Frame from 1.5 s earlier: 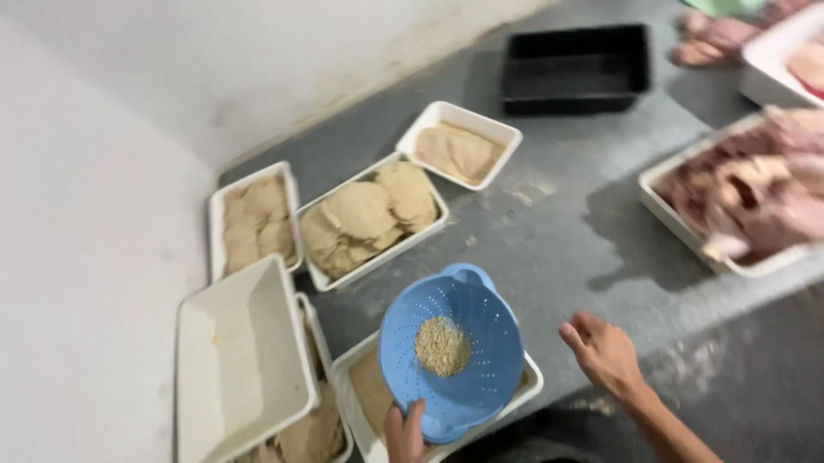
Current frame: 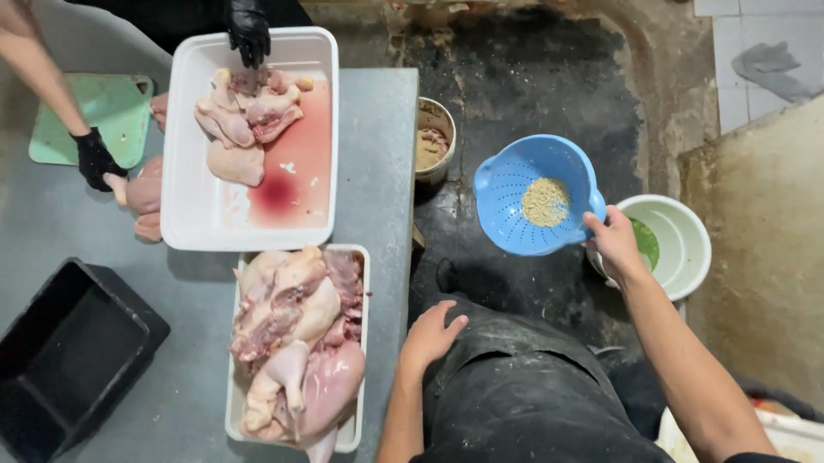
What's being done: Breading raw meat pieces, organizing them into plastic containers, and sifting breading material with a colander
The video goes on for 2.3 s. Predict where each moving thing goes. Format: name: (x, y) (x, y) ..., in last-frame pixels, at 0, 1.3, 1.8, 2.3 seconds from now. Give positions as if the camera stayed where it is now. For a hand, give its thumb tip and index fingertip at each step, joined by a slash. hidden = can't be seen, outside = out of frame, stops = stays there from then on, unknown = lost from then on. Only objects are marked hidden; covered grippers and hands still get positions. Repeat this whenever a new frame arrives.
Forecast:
blue plastic colander: (538, 195) (411, 96) (465, 123) (319, 375)
right hand: (582, 210)/(588, 218) (439, 108)/(432, 110) (490, 124)/(489, 120) (313, 332)/(309, 324)

